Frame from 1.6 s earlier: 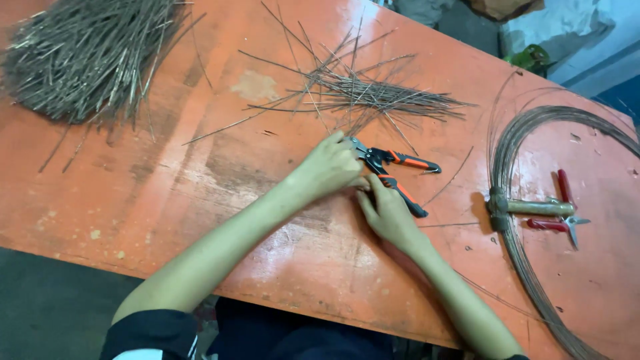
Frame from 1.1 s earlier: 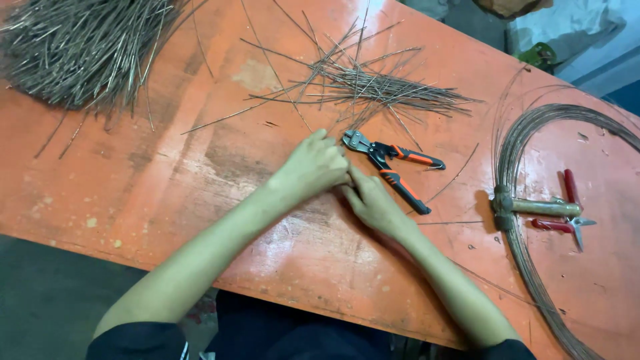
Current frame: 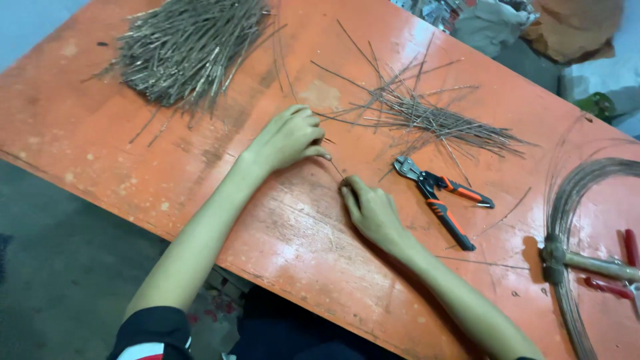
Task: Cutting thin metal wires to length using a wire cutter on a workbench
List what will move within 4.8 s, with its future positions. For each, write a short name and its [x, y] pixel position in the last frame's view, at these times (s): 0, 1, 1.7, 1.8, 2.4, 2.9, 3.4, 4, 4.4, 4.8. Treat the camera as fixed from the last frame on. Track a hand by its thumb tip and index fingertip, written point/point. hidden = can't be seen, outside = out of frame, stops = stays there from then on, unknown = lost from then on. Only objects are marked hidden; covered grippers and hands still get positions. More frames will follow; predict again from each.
long thin wire strand: [335, 167] [316, 161] [321, 138] [302, 93] [299, 158] [280, 147] [285, 152] [290, 166] [289, 159] [269, 174]
left hand: [328, 157]/[315, 143] [309, 152]/[288, 125] [331, 154]/[317, 120] [331, 166]/[326, 136] [296, 149]/[268, 126] [291, 158]/[265, 137] [298, 167]/[274, 145] [293, 135]/[282, 134] [283, 135]/[258, 100] [255, 143]/[249, 107]
right hand: [345, 194]/[343, 187] [328, 183]/[327, 179] [327, 173]/[325, 166] [323, 168]/[320, 152] [305, 166]/[294, 170] [296, 172]/[287, 162] [298, 176]/[292, 172] [297, 182]/[289, 176] [298, 181]/[289, 178] [289, 197]/[285, 190]

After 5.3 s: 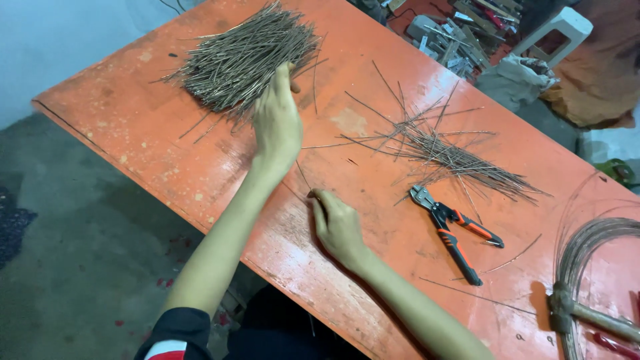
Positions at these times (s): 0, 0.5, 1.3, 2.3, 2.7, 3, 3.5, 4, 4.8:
long thin wire strand: [303, 175] [294, 89] [294, 145] [356, 149] [396, 149] [394, 136] [396, 136] [405, 148] [413, 179]
left hand: [286, 98]/[293, 68] [271, 125]/[287, 103] [262, 165]/[284, 151] [336, 154]/[333, 149] [382, 159]/[384, 147] [377, 132]/[358, 133] [369, 136]/[353, 137] [386, 138]/[372, 140] [408, 170]/[407, 172]
right hand: [313, 203]/[311, 196] [311, 204]/[307, 194] [329, 186]/[337, 154] [377, 158]/[391, 148] [406, 155]/[409, 147] [454, 150]/[456, 158] [476, 164]/[480, 169] [455, 177]/[460, 180] [431, 200]/[435, 197]

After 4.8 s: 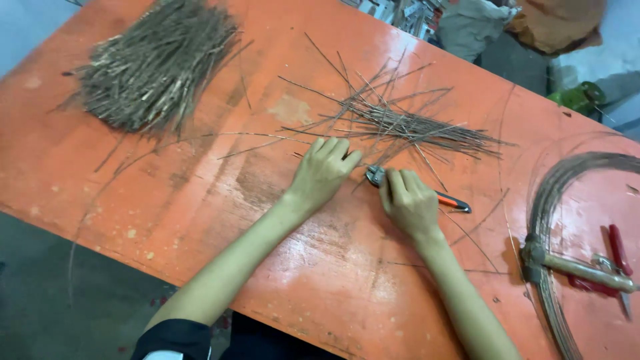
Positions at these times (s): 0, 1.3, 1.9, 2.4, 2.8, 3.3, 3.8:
long thin wire strand: [362, 163] [502, 238] [516, 241] [517, 214] [462, 180] [346, 155] [411, 165]
wooden-handled hammer: [572, 268] [572, 271] [588, 268] [567, 271] [579, 272] [573, 269] [573, 269]
left hand: [354, 156]/[353, 159] [485, 219]/[509, 210] [496, 234]/[518, 232] [496, 231]/[521, 228] [505, 229]/[508, 223] [434, 207]/[435, 199] [383, 163]/[375, 157]
right hand: [386, 181]/[389, 177] [545, 271]/[544, 250] [557, 266]/[566, 251] [546, 266]/[551, 252] [515, 252]/[520, 237] [491, 237]/[483, 228] [443, 175]/[459, 181]

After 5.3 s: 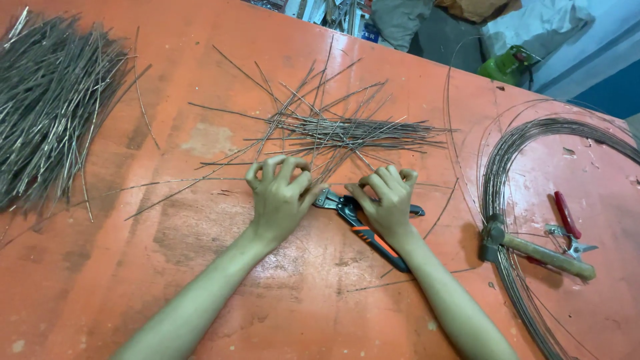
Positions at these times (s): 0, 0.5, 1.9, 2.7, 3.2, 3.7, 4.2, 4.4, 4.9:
long thin wire strand: [335, 184] [335, 183] [335, 175] [336, 180] [342, 185] [339, 170] [338, 187] [335, 184] [331, 175]
left hand: [326, 183]/[305, 190] [325, 180]/[306, 185] [302, 173]/[286, 175] [315, 180]/[300, 180] [314, 180]/[302, 184] [296, 165]/[284, 164] [326, 188]/[304, 180] [320, 186]/[304, 179] [299, 173]/[279, 171]
right hand: [345, 184]/[363, 187] [345, 182]/[363, 184] [361, 173]/[371, 183] [353, 181]/[375, 191] [370, 183]/[379, 193] [380, 170]/[402, 182] [355, 186]/[383, 196] [352, 179]/[377, 187] [362, 174]/[394, 192]

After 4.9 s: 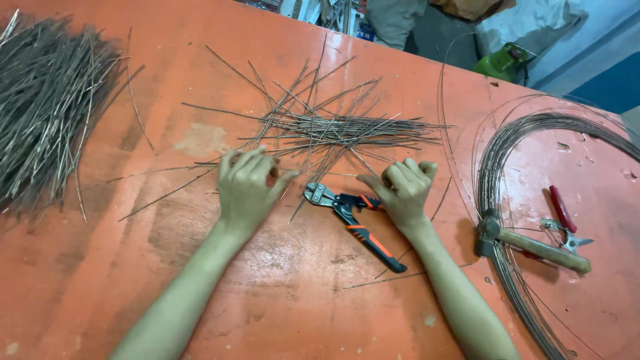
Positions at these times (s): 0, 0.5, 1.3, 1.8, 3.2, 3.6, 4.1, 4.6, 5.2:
long thin wire strand: [328, 173] [330, 188] [314, 180] [301, 186] [296, 181] [300, 189] [298, 200] [300, 174] [290, 179]
left hand: [296, 172]/[277, 171] [323, 187]/[306, 186] [304, 181]/[288, 181] [292, 194]/[284, 182] [280, 189]/[264, 188] [282, 197]/[276, 191] [293, 198]/[286, 195] [277, 184]/[268, 181] [273, 185]/[253, 193]
right hand: [359, 172]/[391, 189] [339, 186]/[356, 190] [325, 186]/[331, 176] [313, 188]/[336, 188] [318, 174]/[346, 181] [316, 184]/[351, 186] [312, 187]/[340, 190] [330, 156]/[360, 136] [319, 176]/[370, 113]

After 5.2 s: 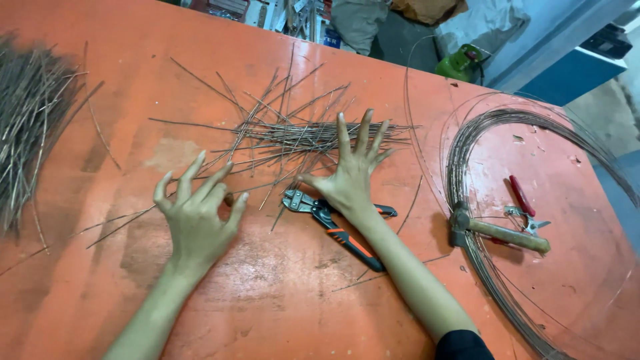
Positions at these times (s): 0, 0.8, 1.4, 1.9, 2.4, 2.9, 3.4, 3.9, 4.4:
long thin wire strand: [265, 185] [266, 179] [272, 183] [271, 181] [268, 184] [271, 186] [276, 192] [273, 188] [271, 187]
left hand: [248, 192]/[228, 201] [238, 184]/[222, 193] [254, 190]/[245, 197] [249, 190]/[244, 193] [248, 191]/[244, 194] [251, 195]/[249, 197] [260, 197]/[256, 199] [257, 194]/[250, 198] [254, 192]/[247, 200]
right hand: [294, 180]/[339, 115] [301, 170]/[327, 171] [301, 170]/[328, 138] [300, 171]/[349, 117] [296, 177]/[325, 134] [290, 184]/[316, 128] [288, 190]/[312, 132] [290, 184]/[320, 125] [294, 184]/[330, 117]

